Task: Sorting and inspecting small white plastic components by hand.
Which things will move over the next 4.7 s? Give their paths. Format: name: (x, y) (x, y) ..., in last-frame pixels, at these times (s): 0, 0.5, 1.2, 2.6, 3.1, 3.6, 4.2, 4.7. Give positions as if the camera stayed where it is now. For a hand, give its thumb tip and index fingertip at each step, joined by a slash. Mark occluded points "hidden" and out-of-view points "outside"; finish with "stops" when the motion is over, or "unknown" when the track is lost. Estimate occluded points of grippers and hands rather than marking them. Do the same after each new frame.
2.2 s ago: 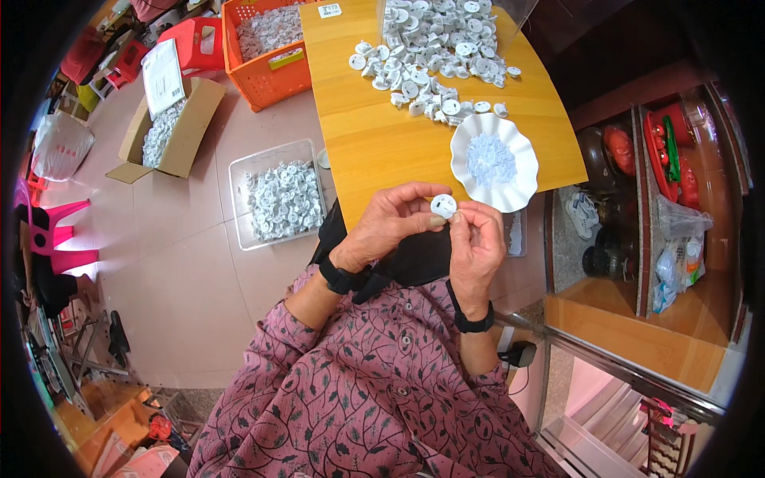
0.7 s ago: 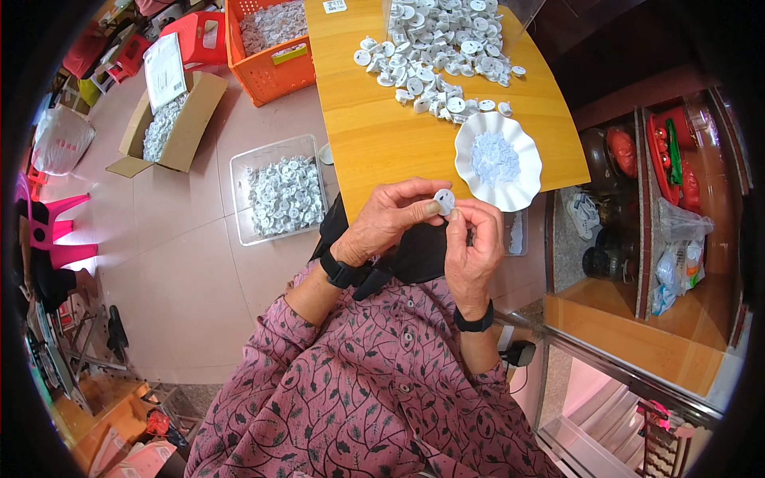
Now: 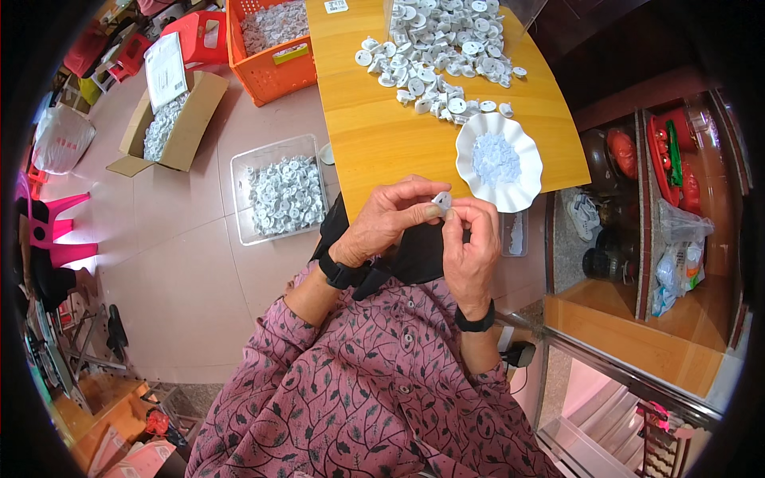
white round plastic component: (442, 202) (441, 202) (443, 204) (438, 206) (439, 203) (336, 175) hidden hidden
left hand: (434, 209)/(447, 190) (435, 211)/(447, 192) (436, 213)/(449, 196) (429, 204)/(441, 195) (433, 212)/(441, 193) (330, 176)/(331, 166) (359, 132)/(357, 126) (420, 120)/(427, 107)
right hand: (453, 213)/(458, 212) (450, 217)/(455, 213) (448, 216)/(455, 214) (445, 213)/(449, 214) (445, 210)/(446, 213) (435, 213)/(435, 212) (449, 204)/(453, 203) (482, 204)/(487, 199)

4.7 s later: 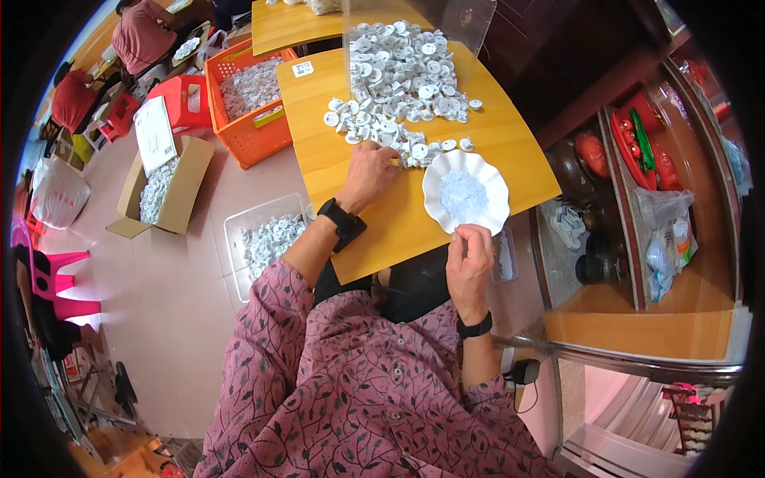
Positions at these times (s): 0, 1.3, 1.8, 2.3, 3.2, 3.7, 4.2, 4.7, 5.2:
white round plastic component: hidden (391, 226) (391, 228) (403, 255) (407, 278) (403, 272) (403, 284) stops
tiny translucent plastic insert: hidden hidden (444, 240) (423, 261) (419, 270) (416, 260) (421, 244) stops
left hand: (390, 170)/(394, 157) (388, 232)/(391, 220) (389, 233)/(390, 217) (397, 259)/(405, 238) (409, 279)/(417, 271) (404, 269)/(414, 266) (405, 280)/(411, 278) stops
right hand: (455, 237)/(458, 232) (447, 233)/(449, 230) (447, 242)/(450, 241) (429, 265)/(427, 264) (424, 276)/(422, 276) (422, 267)/(424, 267) (424, 251)/(425, 246) (428, 248)/(430, 243) (428, 248)/(434, 251)

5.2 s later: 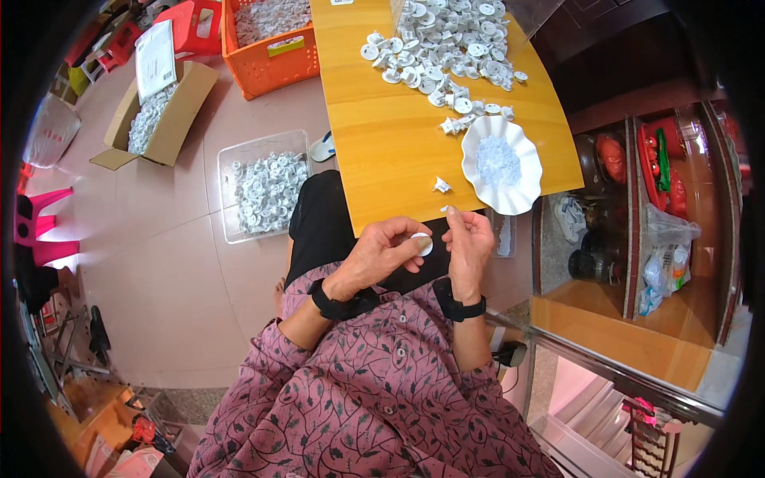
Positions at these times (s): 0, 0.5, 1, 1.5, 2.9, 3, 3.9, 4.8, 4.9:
white round plastic component: (422, 244) (418, 230) (423, 211) (427, 219) (426, 218) (426, 218) (421, 217) (323, 170) hidden
left hand: (426, 240)/(429, 237) (418, 224)/(427, 222) (416, 218)/(424, 196) (421, 224)/(426, 200) (420, 232)/(427, 208) (420, 233)/(428, 209) (416, 233)/(423, 213) (316, 181)/(316, 161) (280, 176)/(282, 167)
right hand: (453, 211)/(457, 216) (453, 212)/(458, 213) (458, 217)/(457, 212) (446, 220)/(443, 215) (436, 226)/(439, 220) (436, 226)/(438, 220) (433, 225)/(435, 219) (446, 221)/(448, 216) (456, 218)/(460, 213)

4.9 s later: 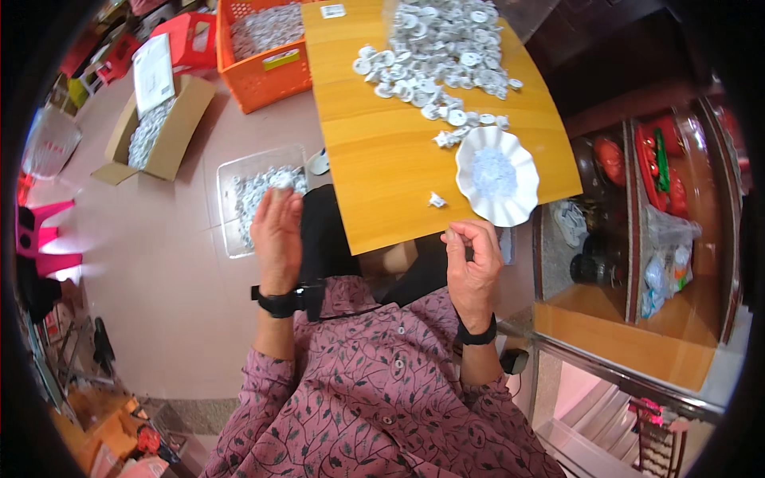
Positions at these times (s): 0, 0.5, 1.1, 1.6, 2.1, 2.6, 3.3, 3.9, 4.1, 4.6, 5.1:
white round plastic component: (436, 200) (436, 200) (429, 208) (422, 215) (419, 221) (423, 219) (427, 233) stops
tiny translucent plastic insert: hidden hidden hidden hidden (477, 215) (448, 220) (440, 226) (440, 225) (437, 231) (436, 233) hidden
left hand: (279, 193)/(281, 184) (393, 205)/(397, 193) (437, 216)/(437, 205) (419, 213)/(426, 203) (414, 218)/(423, 209) (421, 232)/(423, 201) (426, 243)/(435, 225) (424, 239)/(425, 210) (424, 243)/(426, 212) stops
right hand: (453, 233)/(456, 228) (471, 221)/(497, 203) (475, 224)/(493, 205) (483, 224)/(492, 211) (479, 220)/(483, 216) (451, 227)/(449, 219) (444, 227)/(441, 223) (446, 231)/(446, 226) (440, 236)/(446, 233) stops

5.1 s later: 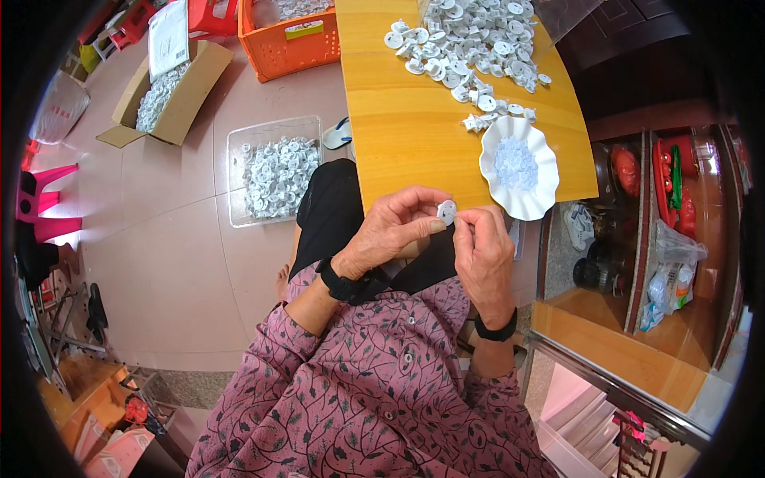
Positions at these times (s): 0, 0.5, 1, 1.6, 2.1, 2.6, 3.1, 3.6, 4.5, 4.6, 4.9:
left hand: (439, 227)/(447, 201) (438, 226)/(446, 206) (437, 225)/(446, 206) (429, 208)/(442, 194) (430, 209)/(442, 195) (424, 201)/(438, 192) (427, 199)/(441, 192) (424, 201)/(437, 190) (282, 155)/(279, 150) (284, 155)/(279, 150) (405, 141)/(404, 131)
right hand: (461, 221)/(467, 217) (457, 224)/(462, 217) (456, 221)/(461, 215) (452, 218)/(455, 213) (449, 215)/(455, 213) (445, 215)/(448, 214) (446, 211)/(450, 216) (446, 213)/(450, 214) (479, 200)/(502, 181) (479, 202)/(501, 181) (485, 207)/(501, 189)

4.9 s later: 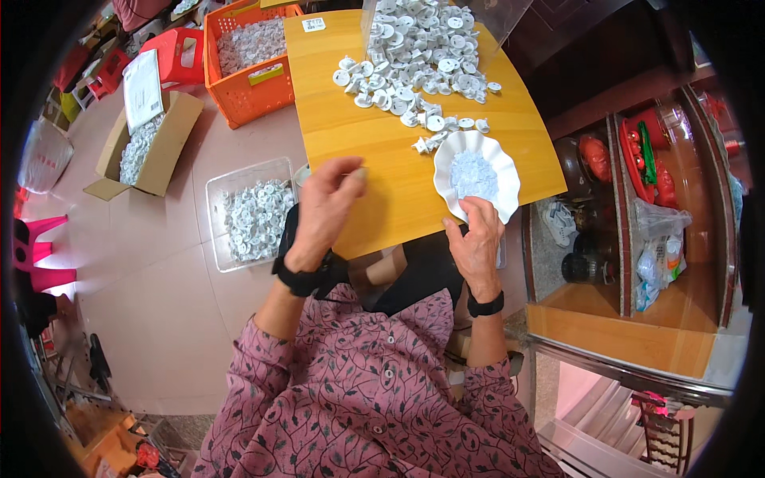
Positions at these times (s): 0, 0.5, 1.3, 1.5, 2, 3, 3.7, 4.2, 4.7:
white round plastic component: (422, 146) (414, 161) (402, 186) (389, 200) (376, 207) (394, 219) (396, 222) (393, 220) (398, 227)
tiny translucent plastic insert: hidden hidden (468, 203) (453, 203) (415, 218) (409, 216) (408, 219) (405, 221) (411, 217)
left hand: (362, 173)/(361, 164) (422, 167)/(429, 149) (403, 190)/(396, 179) (391, 199)/(387, 195) (374, 199)/(379, 198) (388, 225)/(396, 203) (390, 224)/(398, 210) (385, 220)/(397, 207) (396, 226)/(403, 215)
right hand: (450, 223)/(463, 203) (455, 220)/(459, 206) (470, 208)/(471, 197) (459, 208)/(460, 197) (423, 220)/(425, 206) (416, 218)/(423, 202) (416, 219)/(420, 206) (413, 222)/(417, 208) (419, 221)/(428, 205)

